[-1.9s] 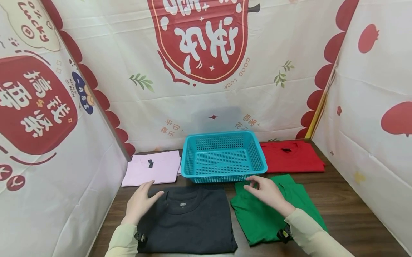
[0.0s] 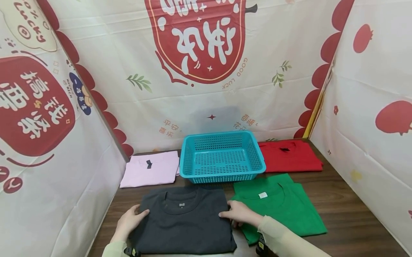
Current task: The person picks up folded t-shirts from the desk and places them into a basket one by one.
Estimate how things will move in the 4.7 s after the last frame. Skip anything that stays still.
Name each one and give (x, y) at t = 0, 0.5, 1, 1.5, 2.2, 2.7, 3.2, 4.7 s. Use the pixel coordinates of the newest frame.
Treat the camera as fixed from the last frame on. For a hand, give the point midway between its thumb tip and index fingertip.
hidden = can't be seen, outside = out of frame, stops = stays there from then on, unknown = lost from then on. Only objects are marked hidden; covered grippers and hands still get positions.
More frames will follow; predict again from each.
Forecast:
right hand: (228, 212) (230, 212) (230, 211) (227, 212) (221, 208) stops

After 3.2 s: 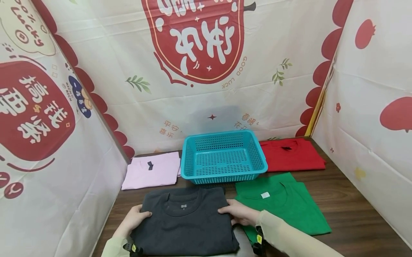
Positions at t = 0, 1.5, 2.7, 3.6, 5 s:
folded black t-shirt: (185, 221) (184, 222) (180, 222) (177, 219) (183, 204)
left hand: (157, 213) (155, 209) (149, 206) (144, 203) (151, 187)
right hand: (223, 207) (224, 208) (222, 208) (220, 205) (228, 190)

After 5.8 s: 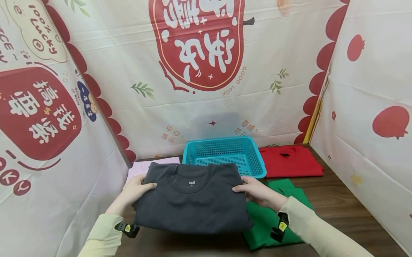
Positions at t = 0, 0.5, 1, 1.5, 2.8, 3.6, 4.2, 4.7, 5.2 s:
folded black t-shirt: (193, 198) (202, 191) (210, 186) (214, 182) (219, 170) (220, 164) (220, 160) (220, 154) (221, 151)
left hand: (162, 182) (171, 176) (180, 173) (184, 169) (190, 159) (195, 153) (194, 150) (195, 145) (196, 141)
right hand: (237, 185) (246, 179) (254, 174) (258, 170) (260, 156) (260, 150) (257, 144) (257, 139) (258, 134)

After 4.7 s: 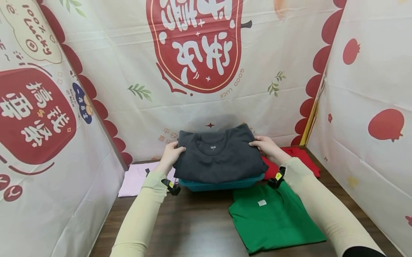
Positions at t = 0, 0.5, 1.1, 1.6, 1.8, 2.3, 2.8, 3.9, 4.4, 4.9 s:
folded black t-shirt: (218, 156) (219, 153) (219, 154) (220, 157) (220, 158) (220, 159) (220, 161) (220, 163) stops
left hand: (192, 147) (194, 143) (196, 144) (197, 147) (198, 148) (199, 150) (199, 151) (201, 155) (202, 157) (202, 159)
right hand: (255, 141) (256, 136) (253, 139) (252, 143) (252, 144) (252, 146) (252, 147) (251, 150) (252, 152) (251, 155)

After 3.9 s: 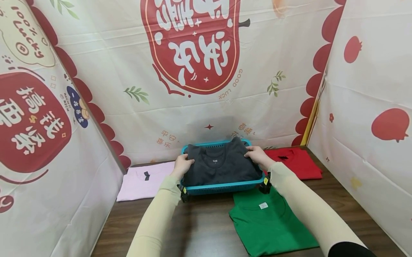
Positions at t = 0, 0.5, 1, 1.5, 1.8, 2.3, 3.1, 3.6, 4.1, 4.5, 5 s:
left hand: (200, 157) (201, 160) (202, 161) (201, 162) (200, 162) (200, 163) (199, 160) (206, 161) (205, 165) (209, 158) (230, 187)
right hand: (251, 151) (252, 154) (251, 156) (251, 157) (251, 158) (251, 159) (251, 154) (245, 155) (248, 156) (254, 150) (290, 171)

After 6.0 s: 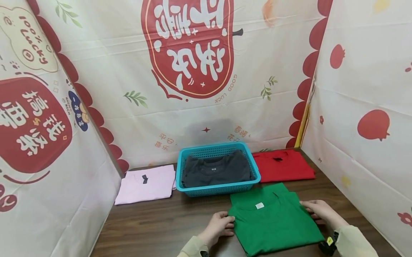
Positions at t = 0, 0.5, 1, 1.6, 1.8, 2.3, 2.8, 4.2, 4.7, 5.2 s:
folded green t-shirt: (274, 218) (275, 218) (274, 219) (262, 223) (252, 225) (229, 229) stops
left hand: (238, 216) (246, 216) (249, 218) (237, 221) (227, 222) (205, 225) (201, 217) unknown
right hand: (309, 205) (304, 208) (305, 211) (296, 216) (286, 219) (264, 222) (259, 221) (252, 214) (254, 214) (256, 214)

